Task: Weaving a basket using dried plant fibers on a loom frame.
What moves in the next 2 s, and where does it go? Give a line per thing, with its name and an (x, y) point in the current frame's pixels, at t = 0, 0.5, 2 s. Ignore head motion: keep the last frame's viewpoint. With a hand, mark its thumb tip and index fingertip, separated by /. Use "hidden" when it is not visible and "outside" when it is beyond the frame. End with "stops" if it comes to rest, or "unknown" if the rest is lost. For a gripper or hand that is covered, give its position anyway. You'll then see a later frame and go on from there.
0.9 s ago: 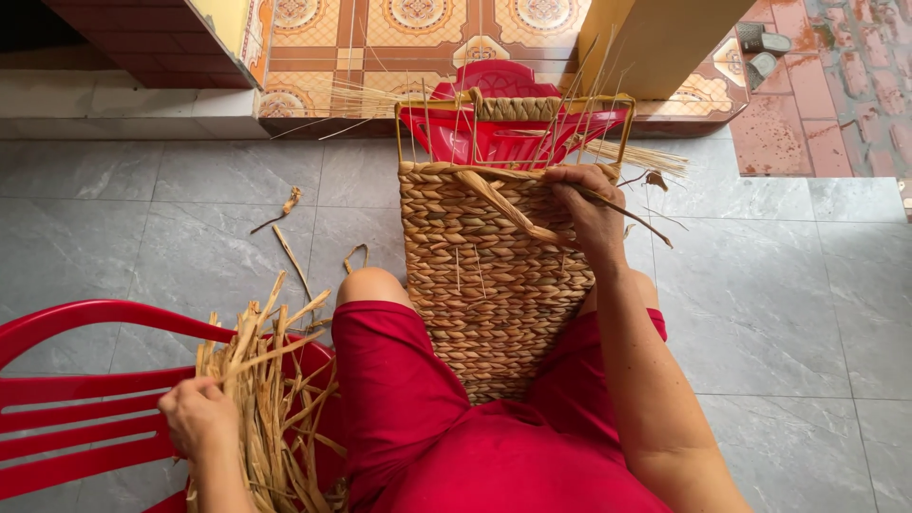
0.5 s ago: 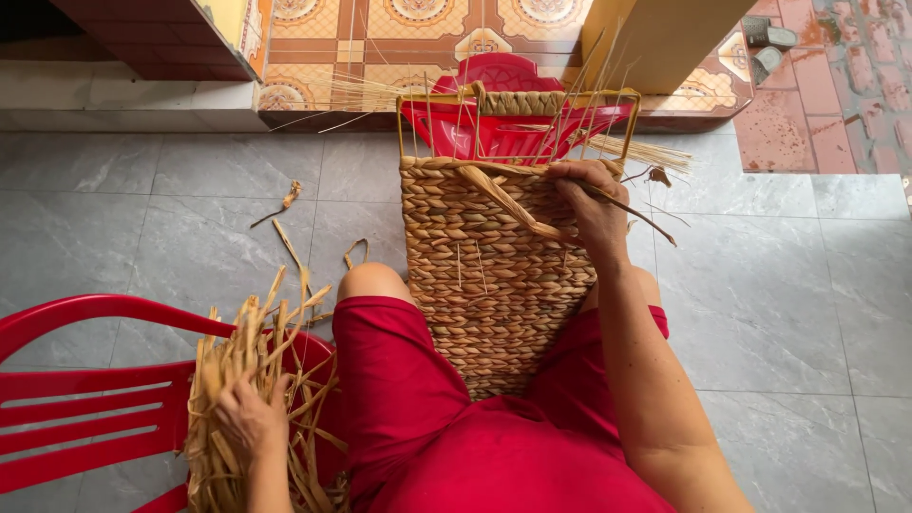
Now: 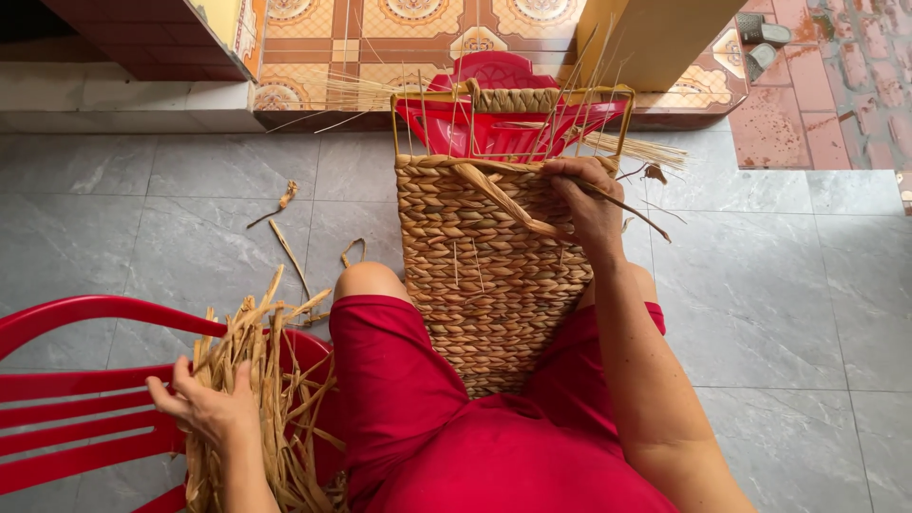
left hand: (241, 361)/(207, 362) (253, 392)/(242, 391) (487, 253)/(496, 235)
right hand: (556, 179)/(549, 169) (549, 180)/(544, 169) (532, 235)/(503, 229)

